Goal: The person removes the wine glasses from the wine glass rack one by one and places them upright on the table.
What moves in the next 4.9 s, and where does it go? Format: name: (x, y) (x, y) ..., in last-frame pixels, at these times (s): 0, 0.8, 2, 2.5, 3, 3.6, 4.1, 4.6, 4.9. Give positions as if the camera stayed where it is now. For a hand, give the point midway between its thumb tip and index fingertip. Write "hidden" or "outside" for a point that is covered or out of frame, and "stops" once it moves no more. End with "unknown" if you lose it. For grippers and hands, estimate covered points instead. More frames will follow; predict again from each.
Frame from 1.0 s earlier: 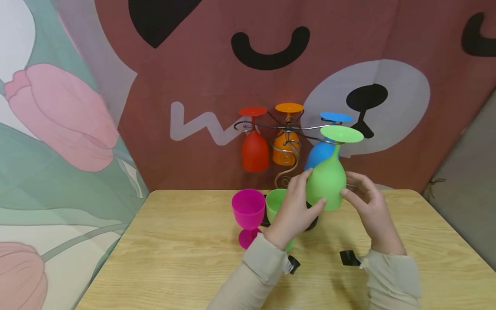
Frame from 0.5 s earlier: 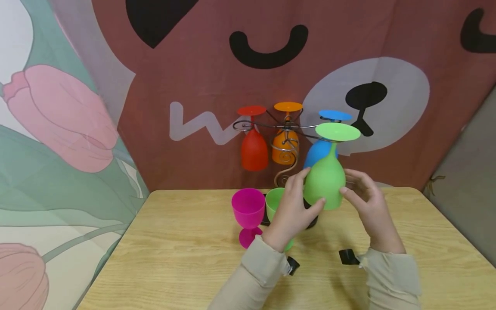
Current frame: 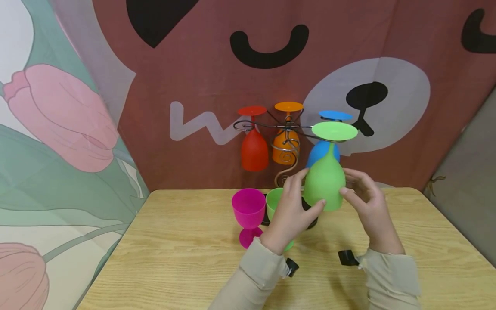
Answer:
green plastic wine glass: (326, 171) (320, 168) (333, 170) (343, 180) (345, 186) (349, 199) (352, 205) (351, 207) (348, 208)
left hand: (319, 185) (313, 180) (324, 182) (331, 187) (333, 190) (335, 193) (337, 196) (335, 199) (333, 200)
right hand: (344, 178) (338, 175) (351, 177) (360, 183) (365, 181) (364, 183) (365, 189) (365, 192) (363, 193)

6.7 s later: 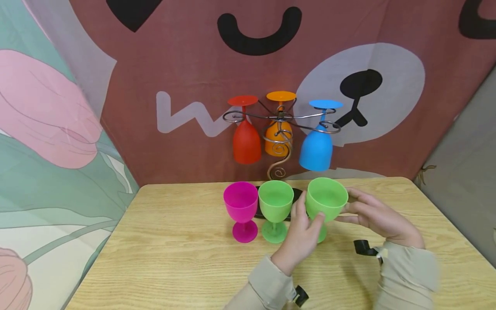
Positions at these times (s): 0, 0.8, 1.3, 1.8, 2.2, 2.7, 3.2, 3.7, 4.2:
green plastic wine glass: (324, 208) (320, 210) (318, 210) (317, 210) (318, 210) (317, 210) stops
left hand: (317, 199) (312, 204) (307, 203) (307, 203) (307, 203) (306, 204) (306, 209) (304, 222) (270, 199)
right hand: (340, 197) (335, 200) (333, 199) (333, 200) (332, 199) (332, 198) (331, 200) (333, 197) (361, 177)

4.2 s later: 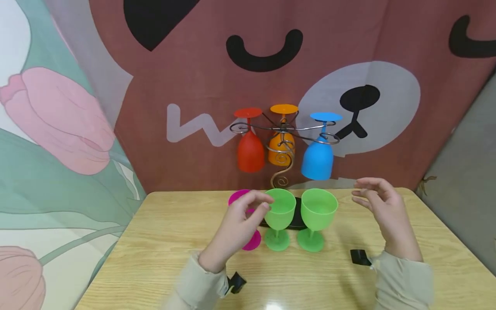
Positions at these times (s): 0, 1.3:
left hand: (273, 205) (238, 130)
right hand: (360, 184) (334, 143)

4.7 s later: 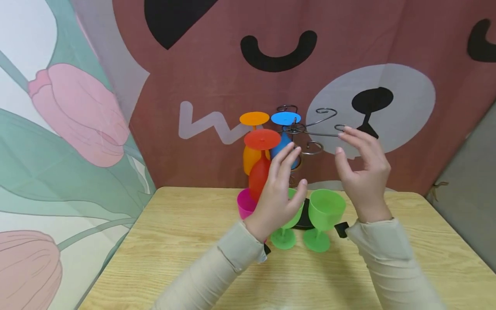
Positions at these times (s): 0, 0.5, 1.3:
left hand: (306, 165) (314, 168) (309, 184)
right hand: (342, 141) (320, 154) (338, 145)

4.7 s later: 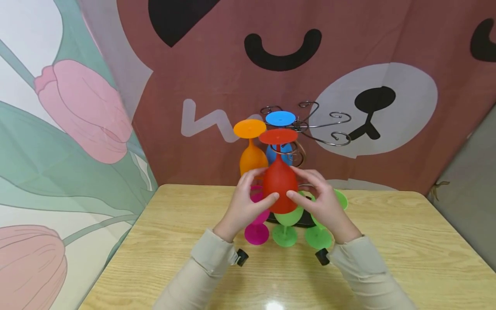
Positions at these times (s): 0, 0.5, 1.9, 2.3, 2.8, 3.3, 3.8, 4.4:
red plastic wine glass: (280, 177) (280, 175) (295, 184) (296, 191) (296, 194) (298, 206) (296, 221) (297, 224)
left hand: (275, 181) (276, 178) (288, 189) (285, 195) (281, 197) (284, 207) (283, 215) (280, 223)
right hand: (291, 180) (293, 178) (309, 188) (308, 196) (308, 201) (310, 212) (311, 225) (318, 221)

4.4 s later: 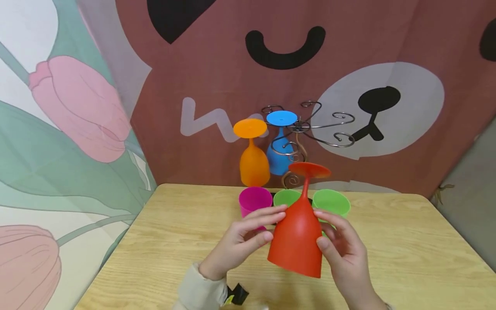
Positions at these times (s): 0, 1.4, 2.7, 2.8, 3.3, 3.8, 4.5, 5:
red plastic wine glass: (298, 228) (297, 250) (264, 238) (261, 241) (255, 246) (250, 247) stops
left hand: (281, 226) (278, 232) (258, 229) (257, 229) (252, 232) (247, 231) (244, 231) (242, 229)
right hand: (320, 225) (320, 229) (284, 236) (281, 237) (273, 240) (267, 242) stops

